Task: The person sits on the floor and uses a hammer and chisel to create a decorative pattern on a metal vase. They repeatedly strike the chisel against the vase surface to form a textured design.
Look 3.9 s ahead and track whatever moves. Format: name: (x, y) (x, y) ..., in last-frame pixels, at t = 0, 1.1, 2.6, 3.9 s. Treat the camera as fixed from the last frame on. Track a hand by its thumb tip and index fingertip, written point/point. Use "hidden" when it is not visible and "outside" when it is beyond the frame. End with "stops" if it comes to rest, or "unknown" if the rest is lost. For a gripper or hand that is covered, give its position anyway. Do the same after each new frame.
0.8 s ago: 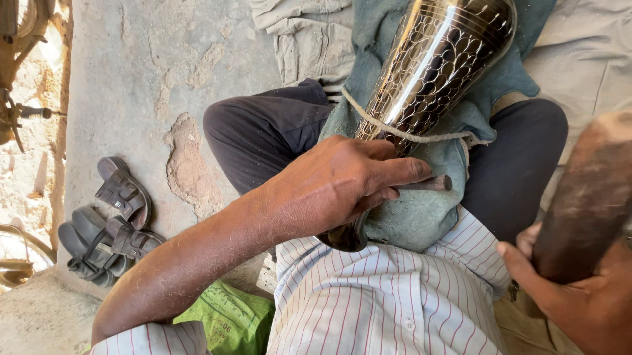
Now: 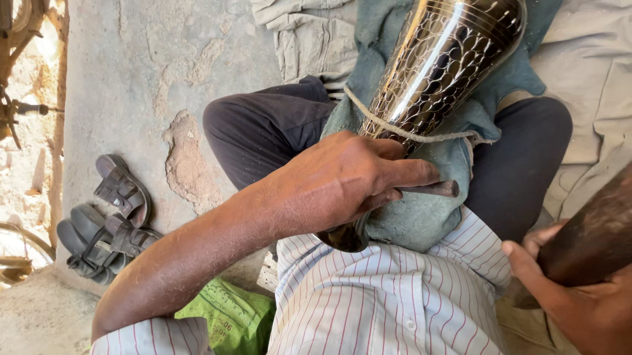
wooden mallet: (591, 233) (555, 208) (614, 208) (624, 214)
metal chisel: (429, 187) (425, 186) (415, 183) (413, 180)
right hand: (507, 261)/(532, 252) (524, 249)/(544, 242) (537, 261)/(555, 248) (523, 256)/(544, 239)

